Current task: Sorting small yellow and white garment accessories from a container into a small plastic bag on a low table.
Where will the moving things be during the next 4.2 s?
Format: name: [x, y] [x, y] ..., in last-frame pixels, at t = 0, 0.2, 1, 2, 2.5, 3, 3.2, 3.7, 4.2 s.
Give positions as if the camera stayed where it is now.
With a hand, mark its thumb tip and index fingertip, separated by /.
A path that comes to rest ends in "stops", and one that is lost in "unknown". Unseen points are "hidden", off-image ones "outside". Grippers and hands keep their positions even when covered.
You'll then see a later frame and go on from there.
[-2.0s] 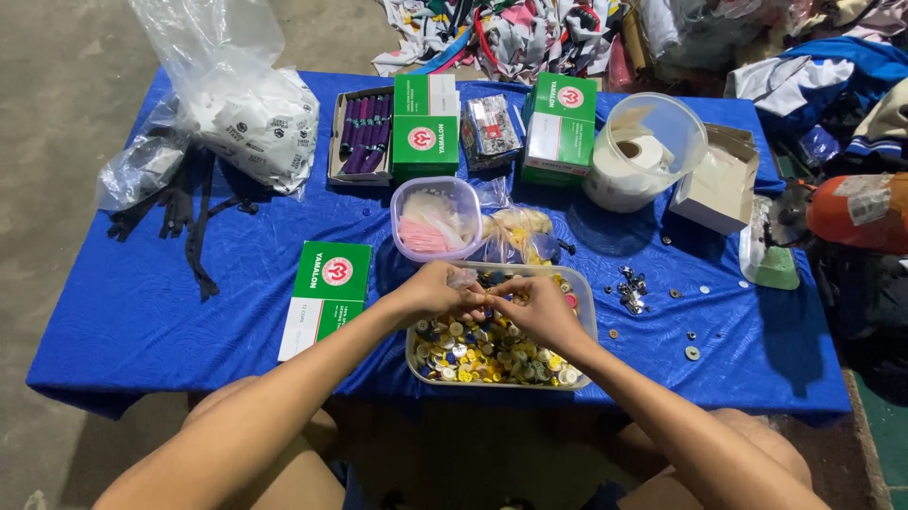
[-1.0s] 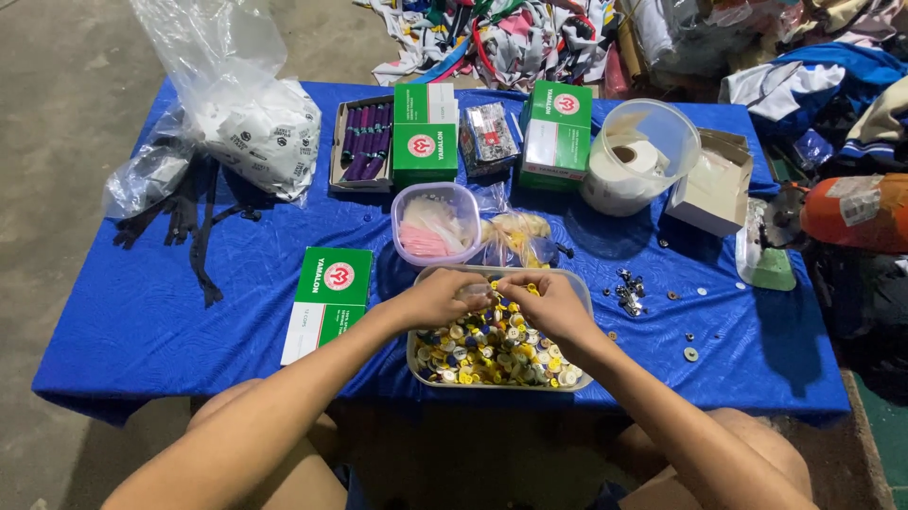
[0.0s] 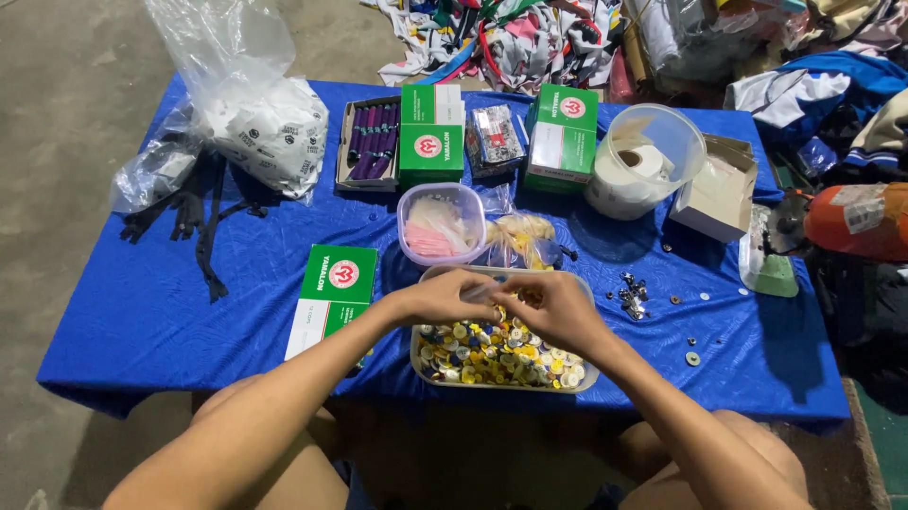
small clear plastic bag: [480, 293] [491, 284] [510, 287] [500, 273] [495, 275] [506, 268] [500, 264] [494, 281] [499, 276]
handful of yellow buttons: [529, 296] hidden hidden [543, 276] [532, 292] hidden hidden hidden hidden
left hand: [500, 319]/[499, 311] [510, 288]/[513, 298] [510, 310]/[523, 274] [498, 260]/[517, 282] [508, 283]/[501, 291] [487, 269]/[497, 270] [482, 261]/[491, 268] [483, 284]/[493, 298] [493, 278]/[506, 281]
right hand: [492, 295]/[489, 297] [507, 298]/[500, 297] [528, 242]/[517, 276] [501, 279]/[502, 278] [492, 306]/[491, 291] [530, 259]/[517, 267] [523, 278]/[512, 282] [497, 296]/[485, 302] [498, 297]/[483, 295]

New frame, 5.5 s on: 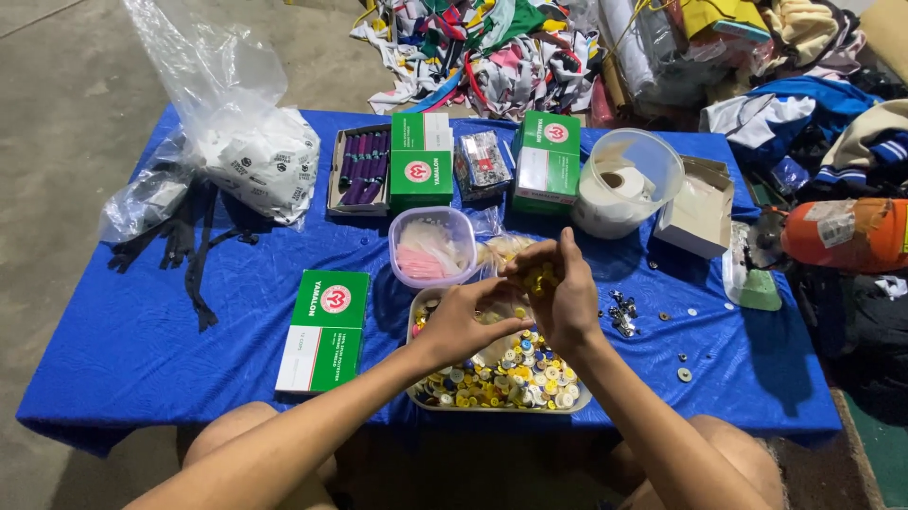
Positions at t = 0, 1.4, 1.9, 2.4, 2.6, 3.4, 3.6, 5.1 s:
small clear plastic bag: [499, 309] [497, 296] [498, 289] [495, 270] [485, 276] [457, 268] [451, 288] [465, 303]
handful of yellow buttons: [541, 279] hidden hidden hidden [477, 307] hidden hidden hidden
left hand: [532, 325]/[528, 297] [529, 302]/[516, 279] [524, 307]/[514, 263] [510, 284]/[500, 244] [481, 259]/[475, 233] [471, 256]/[460, 238] [470, 300]/[453, 295] [487, 308]/[477, 308]
right hand: [573, 228]/[519, 256] [546, 262]/[487, 241] [538, 282]/[511, 210] [546, 243]/[524, 245] [522, 307]/[521, 306] [487, 326]/[465, 310] [515, 324]/[496, 308] [483, 334]/[483, 313]

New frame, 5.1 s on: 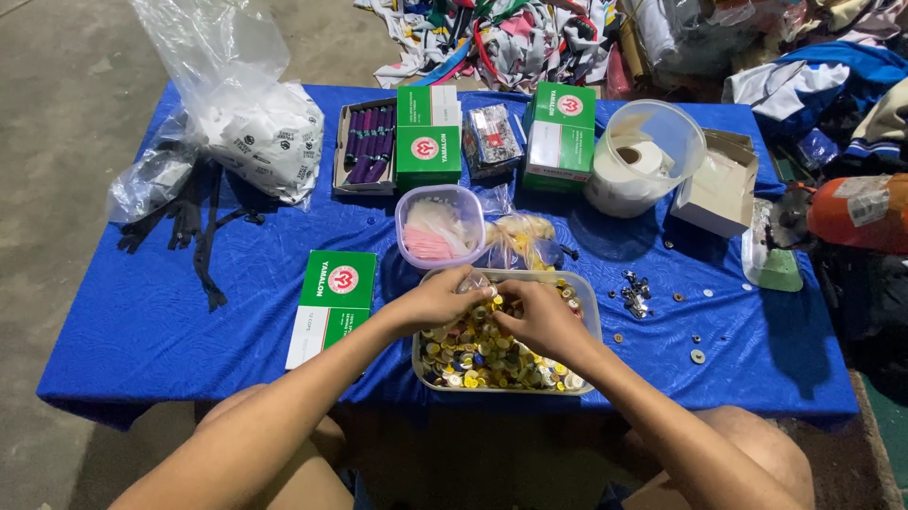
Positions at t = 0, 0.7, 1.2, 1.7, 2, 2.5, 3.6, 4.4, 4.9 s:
left hand: [495, 288]/[485, 288] [493, 289]/[495, 278] [490, 297]/[493, 282] [490, 298]/[493, 286] [494, 293]/[496, 284] [488, 293]/[493, 282] [467, 305]/[473, 287] [479, 294]/[488, 273] [487, 289]/[491, 274]
right hand: [491, 315]/[491, 293] [502, 298]/[491, 288] [505, 306]/[498, 300] [496, 312]/[498, 307] [493, 316]/[492, 299] [501, 306]/[496, 296] [491, 310]/[484, 298] [496, 293]/[485, 278] [491, 287]/[486, 278]

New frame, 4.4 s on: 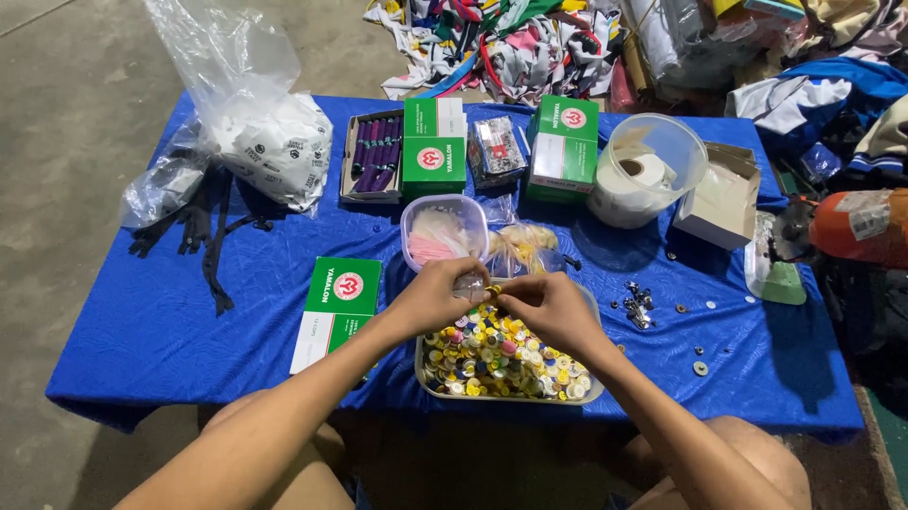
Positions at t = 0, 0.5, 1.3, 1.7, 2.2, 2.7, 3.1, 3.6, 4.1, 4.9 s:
small clear plastic bag: [470, 286] [470, 288] [469, 284] [470, 282] [465, 286] [489, 278] [477, 286] [488, 291] [488, 289] [463, 295]
left hand: [483, 304]/[492, 283] [491, 299]/[495, 284] [489, 297]/[492, 278] [489, 292]/[490, 272] [482, 304]/[477, 288] [497, 281]/[491, 295] [502, 287]/[503, 293] [499, 287]/[488, 314] [504, 272]/[513, 301] [490, 302]/[462, 308]
right hand: [499, 303]/[489, 289] [494, 297]/[490, 289] [497, 301]/[495, 290] [498, 297]/[487, 291] [496, 298]/[487, 283] [493, 286]/[485, 271] [484, 307]/[469, 301] [500, 283]/[495, 275] [501, 284]/[491, 267] [518, 317]/[518, 312]

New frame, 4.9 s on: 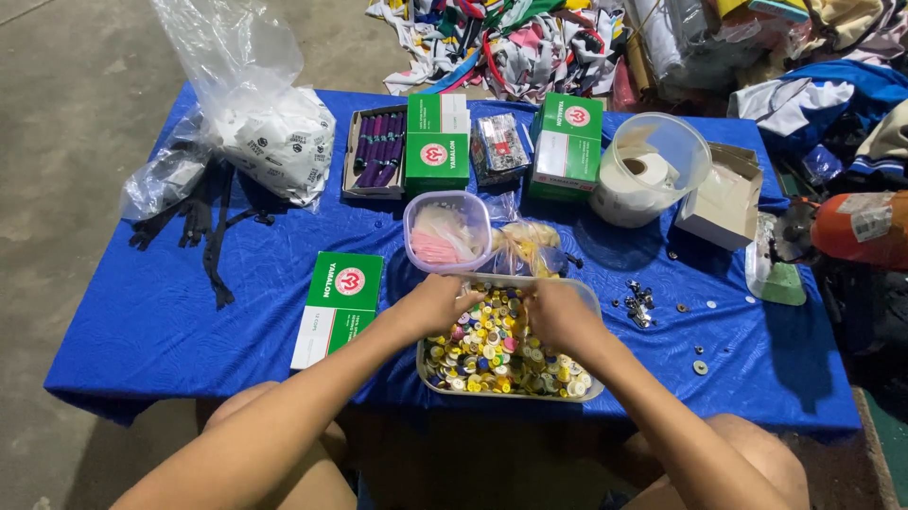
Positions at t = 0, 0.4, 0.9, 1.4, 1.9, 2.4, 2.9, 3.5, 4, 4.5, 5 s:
left hand: [491, 296]/[463, 302] [490, 287]/[475, 321] [484, 282]/[476, 314] [490, 297]/[484, 299] [477, 295]/[470, 289] [491, 308]/[471, 326] [491, 278]/[489, 290] [486, 282]/[486, 307] [504, 328]/[498, 310] [501, 329]/[500, 301] [496, 318]/[497, 301]
right hand: [520, 312]/[519, 307] [510, 311]/[499, 320] [507, 311]/[497, 307] [506, 318]/[506, 316] [487, 355]/[486, 338] [514, 339]/[511, 348] [505, 328]/[495, 326] [505, 323]/[501, 319] [504, 319]/[502, 311] [502, 316]/[505, 312] [514, 314]/[504, 303]

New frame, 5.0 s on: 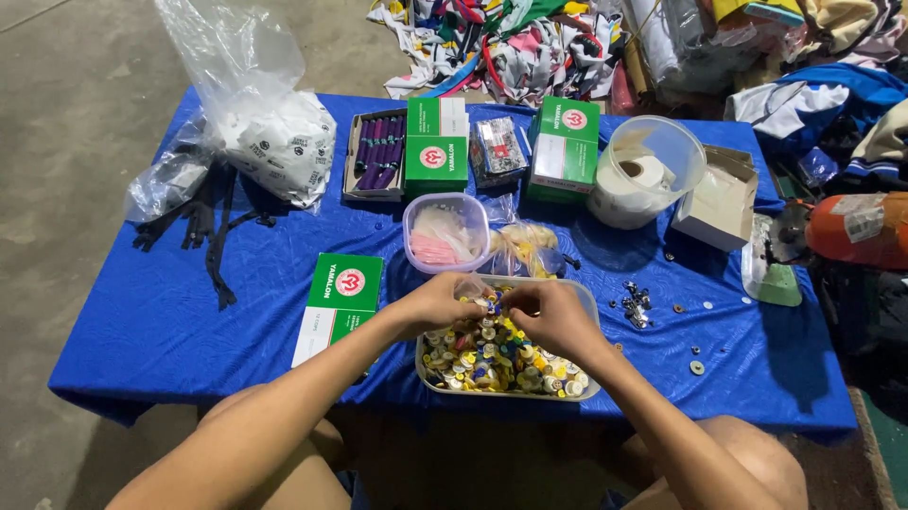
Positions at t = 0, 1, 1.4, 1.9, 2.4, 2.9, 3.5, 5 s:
left hand: [493, 318]/[494, 301] [490, 318]/[498, 303] [482, 307]/[482, 281] [476, 309]/[476, 293] [484, 318]/[478, 322] [494, 302]/[491, 303] [474, 306]/[467, 298] [486, 294]/[486, 287]
right hand: [510, 313]/[501, 303] [510, 307]/[522, 305] [522, 318]/[521, 313] [503, 312]/[495, 304] [497, 325]/[490, 317] [493, 314]/[487, 305] [494, 317]/[484, 306] [496, 299]/[484, 282]

